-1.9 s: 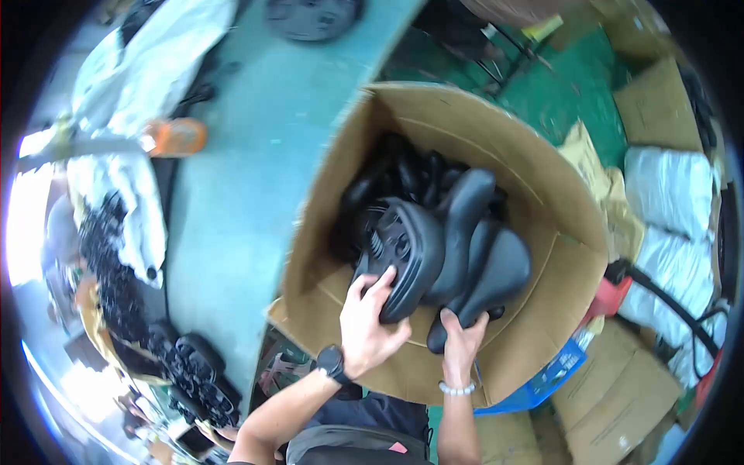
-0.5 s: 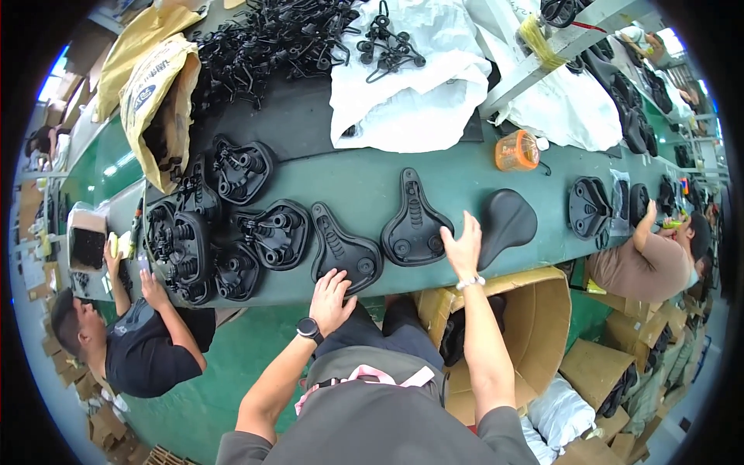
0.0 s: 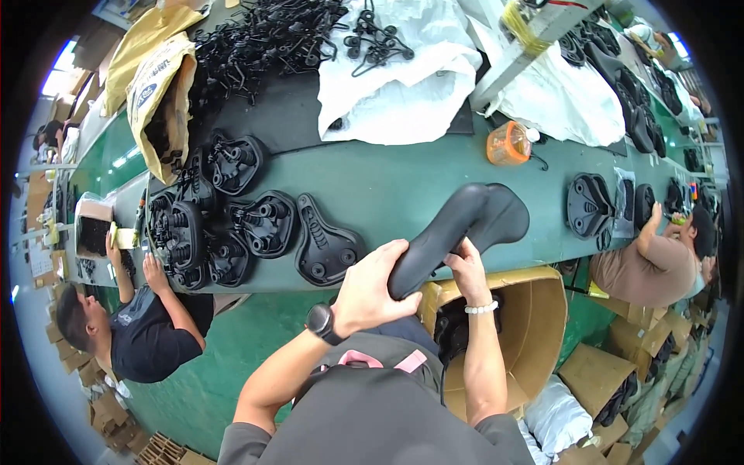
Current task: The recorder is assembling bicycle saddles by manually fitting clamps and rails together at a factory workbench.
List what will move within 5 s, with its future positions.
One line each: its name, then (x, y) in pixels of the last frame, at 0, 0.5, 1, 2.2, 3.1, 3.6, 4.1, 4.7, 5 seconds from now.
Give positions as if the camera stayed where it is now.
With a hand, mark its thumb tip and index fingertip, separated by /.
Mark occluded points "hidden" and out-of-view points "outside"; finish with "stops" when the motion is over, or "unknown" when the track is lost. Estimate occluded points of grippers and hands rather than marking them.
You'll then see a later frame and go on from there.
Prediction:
black bicycle saddle: (437, 241) (422, 287) (413, 290) (396, 294) (377, 315) (377, 309) (377, 313) (383, 271) (406, 261)
left hand: (415, 295)/(405, 240) (434, 308)/(424, 238) (407, 288)/(405, 237) (382, 299)/(369, 227) (361, 306)/(383, 238) (344, 288)/(377, 234) (371, 285)/(389, 240) (366, 263)/(359, 207) (411, 276)/(391, 218)
right hand: (444, 255)/(441, 235) (435, 280)/(417, 253) (415, 271)/(406, 253) (440, 261)/(418, 250) (399, 324)/(404, 320) (409, 310)/(393, 302) (395, 318)/(401, 316) (388, 341)/(410, 288) (403, 317)/(428, 289)

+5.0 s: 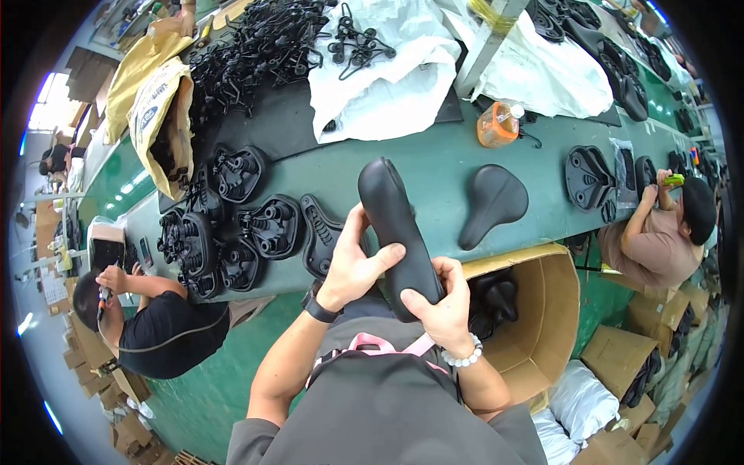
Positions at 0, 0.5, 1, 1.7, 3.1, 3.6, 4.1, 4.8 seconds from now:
black bicycle saddle: (321, 237) (321, 237) (321, 237) (321, 237) (334, 246) (320, 235) stops
black bicycle saddle: (399, 238) (435, 220) (459, 218) (466, 220) (588, 232) (592, 233) (596, 234) (599, 242)
left hand: (404, 251)/(380, 200) (443, 256)/(406, 247) (444, 252)/(420, 250) (449, 276)/(435, 217) (335, 234)/(318, 215) (336, 257)/(304, 237) (333, 262)/(302, 237) (332, 265)/(304, 237)
right hand: (401, 294)/(425, 265) (414, 293)/(442, 272) (416, 295)/(445, 280) (462, 280)/(460, 248) (563, 251)/(563, 254) (567, 249)/(565, 255) (572, 253)/(570, 253) (574, 258)/(571, 255)

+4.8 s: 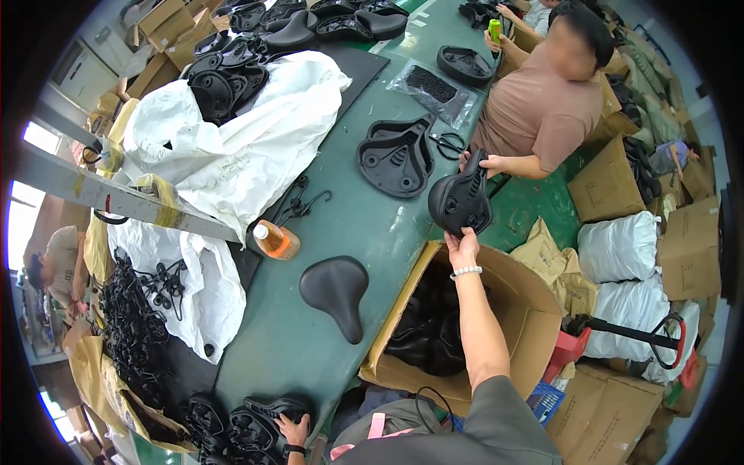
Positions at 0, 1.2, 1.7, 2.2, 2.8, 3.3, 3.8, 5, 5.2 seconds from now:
black bicycle saddle: (282, 409) (284, 406) (296, 393) (275, 405) (269, 413) stops
black bicycle saddle: (462, 198) (494, 77) (494, 77) hidden hidden hidden hidden hidden hidden
black bicycle saddle: (336, 293) (321, 334) (270, 365) (308, 366) (303, 372) stops
round black rubber bumper: hidden hidden hidden hidden (241, 361) (261, 391) (265, 393) hidden hidden
left hand: (308, 416)/(277, 413) (322, 419)/(283, 413) (331, 418)/(304, 400) (309, 409)/(288, 405) (230, 363)/(236, 357) (257, 387)/(261, 384) (270, 390)/(262, 385) (284, 385)/(263, 383) (272, 374)/(253, 375)
right hand: (463, 226)/(459, 225) (328, 318)/(340, 299) (304, 374)/(299, 352) (342, 378)/(335, 376) (238, 359)/(236, 350) (208, 318)/(204, 311) (249, 350)/(243, 335) (305, 336)/(299, 322) (250, 262)/(248, 247)

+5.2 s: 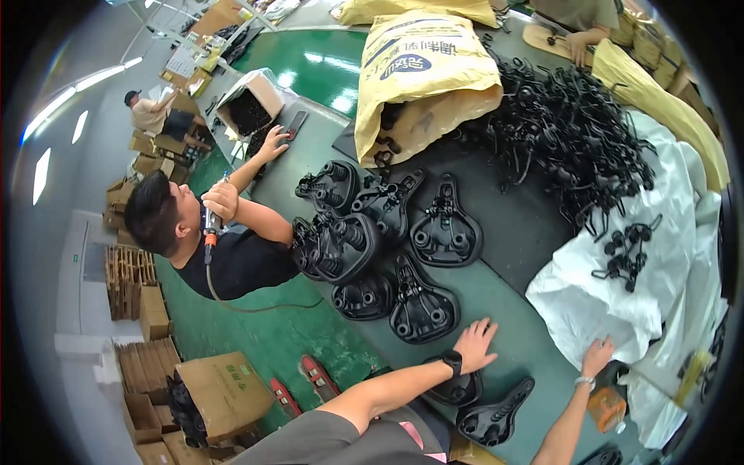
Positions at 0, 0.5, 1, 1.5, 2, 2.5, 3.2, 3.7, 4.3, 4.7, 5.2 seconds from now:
pair of black rubber bumpers: hidden hidden hidden hidden hidden hidden hidden hidden (480, 427) outside (426, 441)
left hand: (493, 354)/(494, 323) (491, 349)/(496, 328) (494, 350)/(500, 331) (483, 350)/(488, 332) (482, 351)/(487, 334) (485, 350)/(490, 333) (490, 353)/(496, 336) (485, 352)/(490, 337) outside outside (441, 438)/(446, 427)
right hand: (597, 340)/(608, 337) (624, 296)/(626, 295) (648, 321)/(652, 317) (628, 308)/(628, 303) (621, 321)/(632, 316) (624, 315)/(634, 311) (628, 309)/(634, 307) (631, 322)/(638, 325) (488, 426)/(496, 417) outside (428, 437)/(439, 428)

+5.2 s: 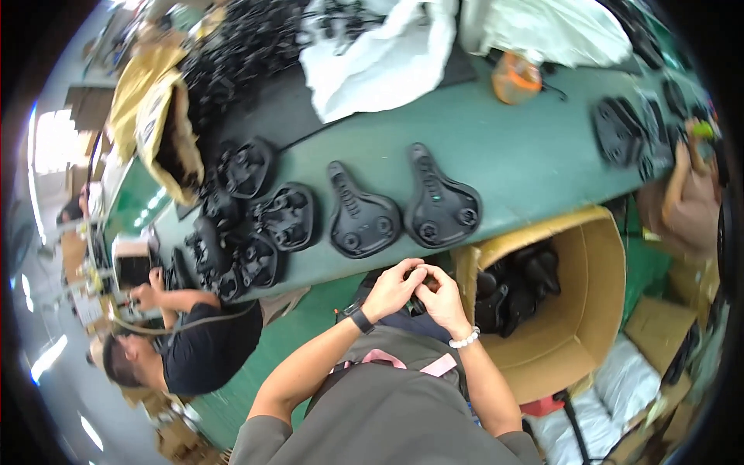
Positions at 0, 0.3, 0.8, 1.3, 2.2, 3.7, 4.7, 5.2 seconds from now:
black bicycle saddle: (360, 217) (360, 217) (360, 217) (360, 217) (360, 217) (360, 217) (352, 203) (331, 207)
black wire saddle rail with clamp: hidden hidden hidden hidden (219, 82) (342, 198) (347, 198) (326, 207)
pair of black rubber bumpers: (421, 291) (357, 239) (377, 239) (359, 237) hidden hidden hidden hidden
small black saddle bracket: hidden hidden hidden hidden (182, 189) (354, 246) hidden hidden
left hand: (421, 272)/(420, 261) (341, 244)/(329, 245) (365, 261)/(362, 255) (228, 176)/(226, 181) (187, 196)/(187, 191) (361, 257)/(353, 235) (362, 220)/(335, 207) (333, 227)/(319, 205)
right hand: (414, 286)/(416, 269) (377, 229)/(381, 219) (390, 239)/(384, 229) (365, 225)/(362, 214) (239, 102)/(237, 113) (362, 205)/(378, 222) (366, 210)/(373, 185) (428, 174)/(453, 150)

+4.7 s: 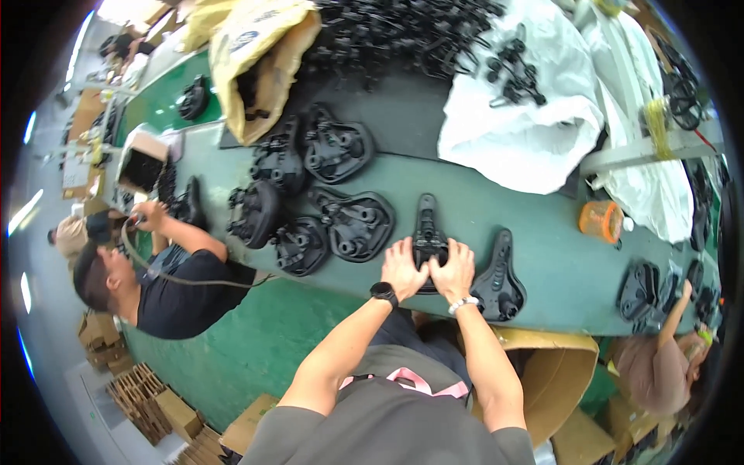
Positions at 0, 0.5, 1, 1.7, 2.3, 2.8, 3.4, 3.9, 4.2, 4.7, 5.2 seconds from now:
black bicycle saddle: (428, 246) (420, 250) (218, 182) (225, 175) stops
black bicycle saddle: (499, 282) (493, 286) (500, 291) (487, 292) (474, 292) (433, 288) (410, 250) (410, 250) (429, 261) (435, 272) (435, 272)
black saddle with spring rails: (253, 213) (253, 213) (253, 213) (247, 233) (239, 231) (241, 237) (248, 228) stops
black wire saddle rail with clamp: (429, 243) (418, 250) (212, 181) (220, 173) stops
black wire saddle rail with clamp: hidden hidden hidden hidden hidden hidden (433, 60) (439, 103) (497, 181) (495, 239) (495, 239)
small black saddle bracket: hidden hidden hidden hidden hidden hidden (271, 150) (341, 216) (407, 275) (430, 298) (429, 297)
left hand: (425, 264)/(406, 237) (411, 268)/(400, 234) (208, 189)/(216, 191) (257, 217)/(259, 224) (258, 224)/(238, 217) (258, 172)/(253, 172) (262, 163)/(256, 160) (336, 229)/(330, 226) (407, 287)/(406, 261) (412, 304)/(423, 286) (416, 306)/(420, 286)
right hand: (435, 258)/(451, 239) (500, 258)/(529, 250) (507, 271)/(528, 266) (491, 249)/(508, 250) (476, 263)/(500, 264) (446, 255)/(471, 259) (419, 65)/(430, 45) (439, 109)/(442, 101) (523, 198)/(524, 195) (452, 304)/(453, 297) (497, 266)/(503, 261)

